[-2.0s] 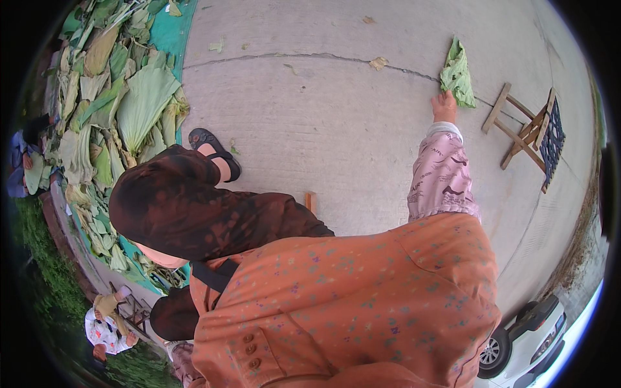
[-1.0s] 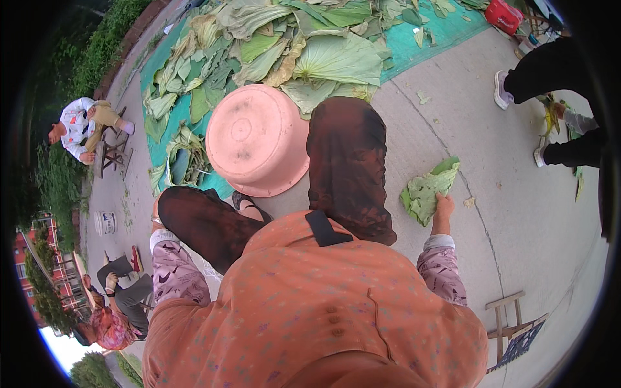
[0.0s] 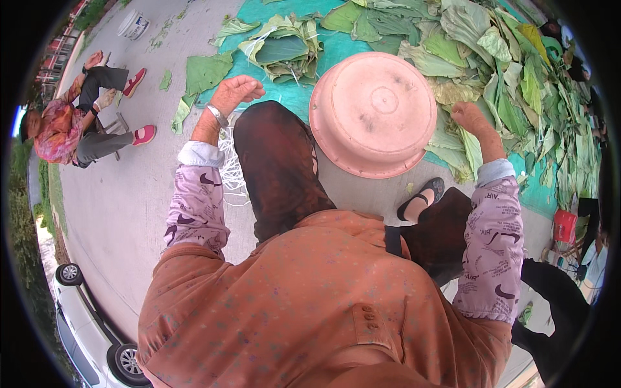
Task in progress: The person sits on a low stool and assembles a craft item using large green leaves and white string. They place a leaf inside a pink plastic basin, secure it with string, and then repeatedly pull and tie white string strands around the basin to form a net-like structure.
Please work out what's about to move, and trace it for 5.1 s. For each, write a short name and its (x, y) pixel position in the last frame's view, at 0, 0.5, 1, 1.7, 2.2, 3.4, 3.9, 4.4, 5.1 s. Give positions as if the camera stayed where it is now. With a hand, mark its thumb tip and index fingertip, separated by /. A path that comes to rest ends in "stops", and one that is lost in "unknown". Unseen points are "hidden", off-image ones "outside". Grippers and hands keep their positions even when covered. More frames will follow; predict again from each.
right hand: (454, 116)/(455, 107) (441, 95)/(441, 90) (439, 106)/(440, 102) (439, 114)/(439, 109) (440, 112)/(442, 108) (448, 109)/(449, 104) (450, 110)/(451, 107) (465, 115)/(466, 112) (472, 117)/(471, 116)

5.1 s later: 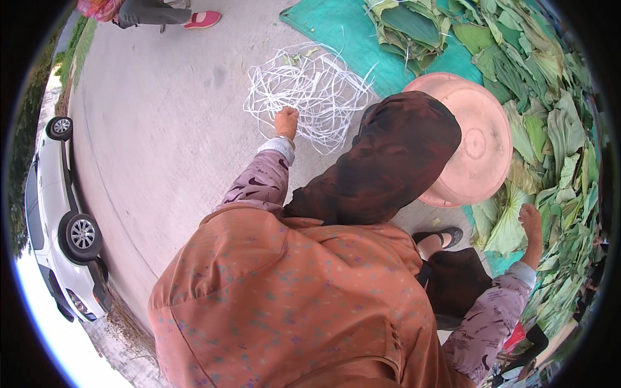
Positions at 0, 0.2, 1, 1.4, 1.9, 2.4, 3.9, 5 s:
bunch of white string strands: (303, 102) (301, 100) (329, 69) (462, 12) (551, 146) (525, 139) (529, 136) (522, 322)
left hand: (295, 112)/(293, 112) (306, 109)/(303, 106) (311, 64)/(316, 68) (455, 13)/(456, 27) (579, 153)/(571, 153) (488, 130)/(482, 129) (471, 66)/(467, 67) (462, 38)/(456, 38)
right hand: (522, 209)/(521, 206) (522, 206)/(522, 202) (522, 197)/(523, 193) (530, 169)/(528, 157) (537, 147)/(521, 136) (563, 159)/(556, 148) (569, 205)/(568, 198) (523, 303)/(522, 302)

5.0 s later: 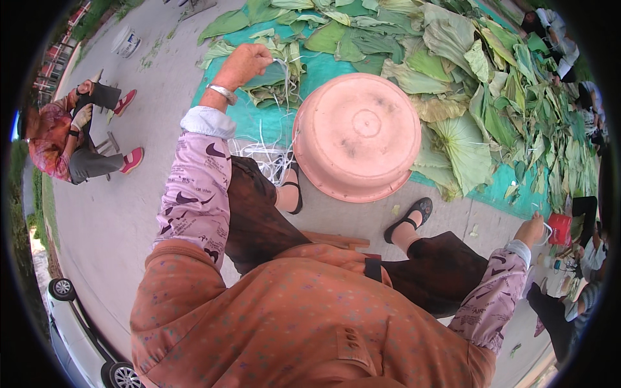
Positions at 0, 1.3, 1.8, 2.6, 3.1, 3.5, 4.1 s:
bunch of white string strands: (539, 221) (373, 72) (361, 52) (359, 59) (375, 75) (369, 58) (427, 98)
left hand: (271, 60)/(269, 63) (306, 42)/(308, 39) (357, 71)/(360, 81) (357, 65)/(363, 75) (366, 87)/(368, 100) (362, 83)/(360, 95) (341, 125)/(339, 126)
right hand: (538, 202)/(537, 202) (370, 76)/(366, 78) (383, 66)/(377, 68) (372, 70)/(352, 79) (399, 60)/(390, 57) (372, 65)/(361, 69) (504, 66)/(499, 65)

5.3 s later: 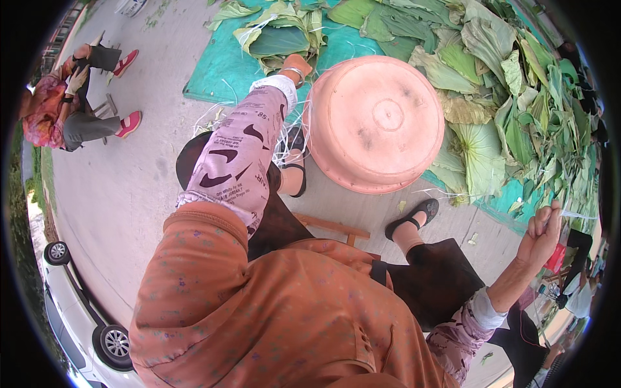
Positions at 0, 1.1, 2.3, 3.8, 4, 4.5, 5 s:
bunch of white string strands: (561, 211) (456, 167) (387, 141) (550, 249) (553, 193) (540, 170) (473, 164)
left hand: (304, 70)/(301, 69) (437, 198)/(435, 193) (411, 118)/(424, 125) (321, 150)/(317, 149) (299, 130)/(294, 125) (306, 106)/(305, 106) (424, 165)/(426, 164)
right hand: (559, 210)/(554, 200) (460, 133)/(440, 130) (415, 152)/(404, 137) (552, 242)/(548, 236) (548, 199)/(542, 194) (532, 175)/(523, 170) (465, 165)/(454, 165)

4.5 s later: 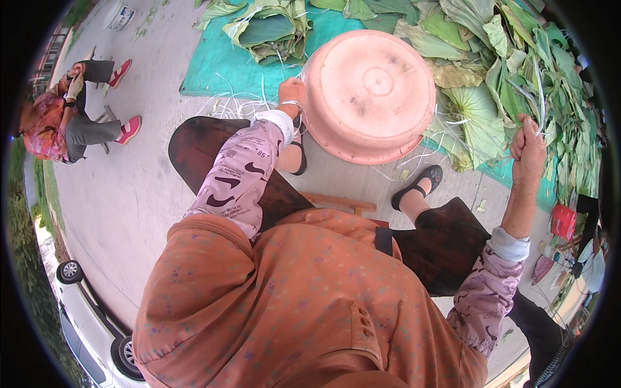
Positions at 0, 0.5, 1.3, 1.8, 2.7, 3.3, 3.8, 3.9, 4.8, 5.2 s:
bunch of white string strands: (537, 116) (469, 115) (487, 119) (527, 207) (562, 214) (552, 144) (537, 137) (532, 134) (473, 131) (495, 121)
left hand: (303, 85)/(301, 85) (421, 117)/(422, 117) (408, 134)/(406, 130) (352, 99)/(350, 97) (313, 78)/(313, 95) (301, 101)/(294, 109) (323, 85)/(319, 85) (347, 79)/(343, 76) (406, 173)/(407, 167) (401, 170)/(400, 166)
right hand: (530, 122)/(521, 118) (462, 118)/(451, 118) (517, 112)/(508, 109) (551, 218)/(551, 221) (561, 202)/(558, 198) (549, 145)/(541, 139) (533, 139)/(524, 135) (526, 133)/(517, 130) (488, 111)/(480, 108) (501, 111)/(494, 103)

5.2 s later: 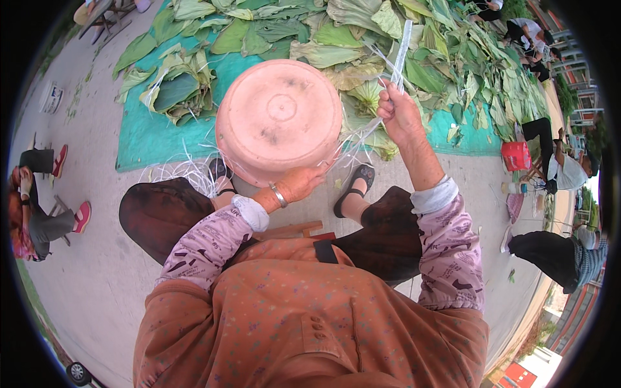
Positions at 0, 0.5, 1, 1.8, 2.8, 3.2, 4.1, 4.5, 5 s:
bunch of white string strands: (390, 97) (395, 89) (503, 152) (447, 93) (349, 118) (344, 119) (376, 105) (397, 97) (327, 126)
left hand: (322, 181)/(321, 177) (317, 185)/(316, 181) (258, 172)/(257, 172) (238, 114)/(238, 110) (329, 173)/(332, 166) (296, 130)/(308, 127) (227, 99)/(236, 96) (234, 96)/(246, 99) (306, 137)/(316, 138)
right hand: (391, 85)/(382, 82) (393, 88)/(387, 86) (514, 138)/(512, 142) (439, 96)/(432, 95) (345, 121)/(339, 118) (342, 131)/(336, 129) (376, 116)/(372, 115) (389, 104)/(386, 110) (328, 136)/(320, 142)

